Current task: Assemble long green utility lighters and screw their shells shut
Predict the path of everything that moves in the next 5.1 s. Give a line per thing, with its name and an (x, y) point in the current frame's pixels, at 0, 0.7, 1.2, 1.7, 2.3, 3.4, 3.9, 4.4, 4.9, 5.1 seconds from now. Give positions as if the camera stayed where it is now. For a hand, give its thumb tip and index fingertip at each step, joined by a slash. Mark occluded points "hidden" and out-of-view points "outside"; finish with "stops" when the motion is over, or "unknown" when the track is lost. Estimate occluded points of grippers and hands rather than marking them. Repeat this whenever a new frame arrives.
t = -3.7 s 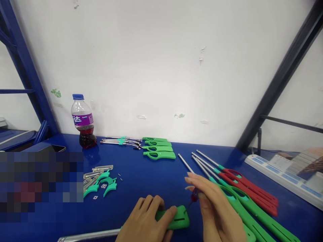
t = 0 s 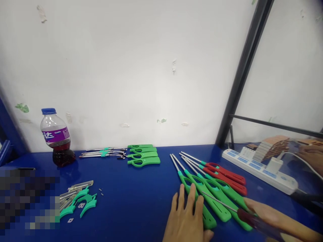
long green utility lighter: (194, 195) (189, 188) stops
green shell cover half: (145, 161) (146, 162) (147, 190) (138, 187) (133, 191) stops
green shell base half: (145, 163) (146, 164) (147, 193) (142, 205) (143, 209) (140, 226) (136, 229) (136, 230) (135, 231) (135, 232)
metal nozzle tube with teal collar and wires: (103, 155) (103, 155) (103, 155) (103, 155) (102, 156) hidden outside outside outside outside
left hand: (207, 233)/(201, 198) (139, 176)/(137, 166) (130, 202)/(130, 200) (125, 184)/(124, 189) (106, 160)/(107, 153) unknown

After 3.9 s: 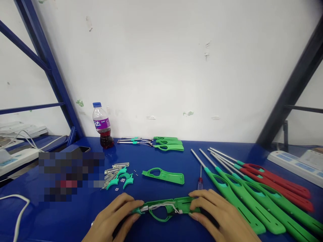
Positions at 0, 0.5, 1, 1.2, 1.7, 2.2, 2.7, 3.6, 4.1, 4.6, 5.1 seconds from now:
green shell base half: (171, 208) (171, 208) (170, 209) (170, 211) (170, 211) (170, 211) (170, 211) (170, 211) (170, 211) (170, 211) (174, 217)
metal nozzle tube with teal collar and wires: (137, 210) (137, 209) (138, 211) (139, 213) (139, 213) (138, 213) (138, 213) (138, 213) (138, 215) (138, 215) (141, 217)
left hand: (136, 214)/(144, 202) (134, 209)/(145, 203) (137, 213)/(149, 207) (137, 214)/(149, 208) (135, 215)/(151, 208) (134, 217)/(151, 210) (135, 216)/(148, 216) (140, 218)/(148, 209) (141, 215)/(151, 203) (142, 215)/(152, 209) (142, 219)/(155, 217)
right hand: (193, 209)/(191, 213) (193, 209)/(190, 212) (192, 209)/(190, 211) (192, 210)/(189, 212) (193, 210)/(190, 213) (194, 210)/(190, 213) (193, 210)/(190, 213) (194, 211)/(190, 212) (193, 210)/(190, 213) (193, 210)/(190, 214) (190, 216)/(184, 200)

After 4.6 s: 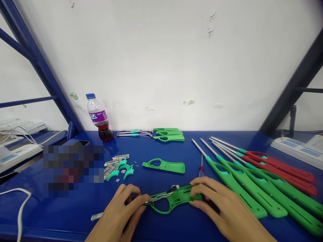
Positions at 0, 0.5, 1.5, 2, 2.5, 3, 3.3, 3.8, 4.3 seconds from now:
green shell base half: (171, 200) (175, 205) (184, 211) (184, 212) (184, 212) (185, 212) stops
metal nozzle tube with teal collar and wires: (138, 204) (142, 207) (150, 209) stops
left hand: (143, 204)/(152, 198) (143, 208)/(156, 205) (152, 210)/(164, 200) (151, 209)/(164, 200) (151, 209)/(164, 201) (165, 210)/(173, 203) (165, 207)/(171, 207) (162, 204)/(169, 210) (161, 200)/(168, 205)
right hand: (194, 197)/(191, 201) (191, 203)/(184, 188) (201, 207)/(191, 207) (194, 210)/(189, 210) (191, 211)/(192, 212) stops

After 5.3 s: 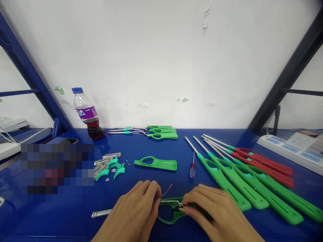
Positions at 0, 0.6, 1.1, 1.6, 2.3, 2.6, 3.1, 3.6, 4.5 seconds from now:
teal plastic trigger: (120, 171) (120, 171) (119, 170) (136, 183) (171, 210) (172, 211) (174, 210) (173, 209) (173, 207)
left hand: (150, 199)/(158, 203) (147, 190)/(154, 191) (115, 171)/(118, 169) unknown

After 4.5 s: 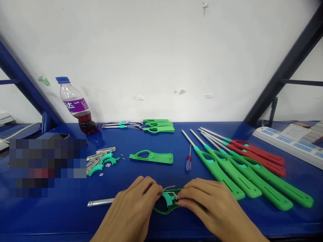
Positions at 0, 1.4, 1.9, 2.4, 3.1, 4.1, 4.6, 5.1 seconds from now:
metal nozzle tube with teal collar and wires: (133, 198) (131, 201) (131, 200) (128, 205) (129, 205) (128, 206) (129, 205) (130, 203)
left hand: (147, 195)/(161, 197) (155, 203)/(163, 203) (156, 204)/(166, 200) (154, 205)/(163, 204) (153, 204)/(163, 203) (158, 202)/(165, 199) (156, 203)/(164, 200) (138, 198)/(151, 193)
right hand: (179, 199)/(177, 201) (180, 199)/(177, 206) (179, 197)/(178, 202) (175, 198)/(177, 200) (180, 197)/(175, 200) (177, 196)/(174, 199) (179, 197)/(173, 201) (177, 199)/(173, 190)

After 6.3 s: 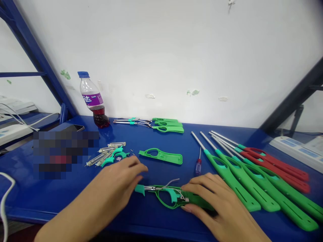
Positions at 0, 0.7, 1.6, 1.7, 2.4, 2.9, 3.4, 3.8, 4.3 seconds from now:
clear fuel cartridge: (96, 160) (98, 159) (99, 154) (98, 154) (193, 187) (208, 180) (203, 181) (201, 183) (197, 190)
tiny metal plate: (112, 167) (112, 167) (112, 167) (112, 167) (112, 167) (112, 167) (117, 165) (121, 164) (171, 182)
left hand: (136, 173)/(146, 173) (105, 156)/(108, 156) (101, 154)/(97, 161) (102, 152)/(97, 158) (133, 166)/(138, 168) (108, 167)/(112, 169) unknown
right hand: (184, 202)/(180, 193) (188, 198)/(182, 167) (189, 197)/(180, 176) (190, 197)/(181, 176) (199, 192)/(192, 184) (208, 186)/(201, 180) (204, 186)/(199, 181) (202, 186)/(197, 182) (202, 192)/(195, 187)

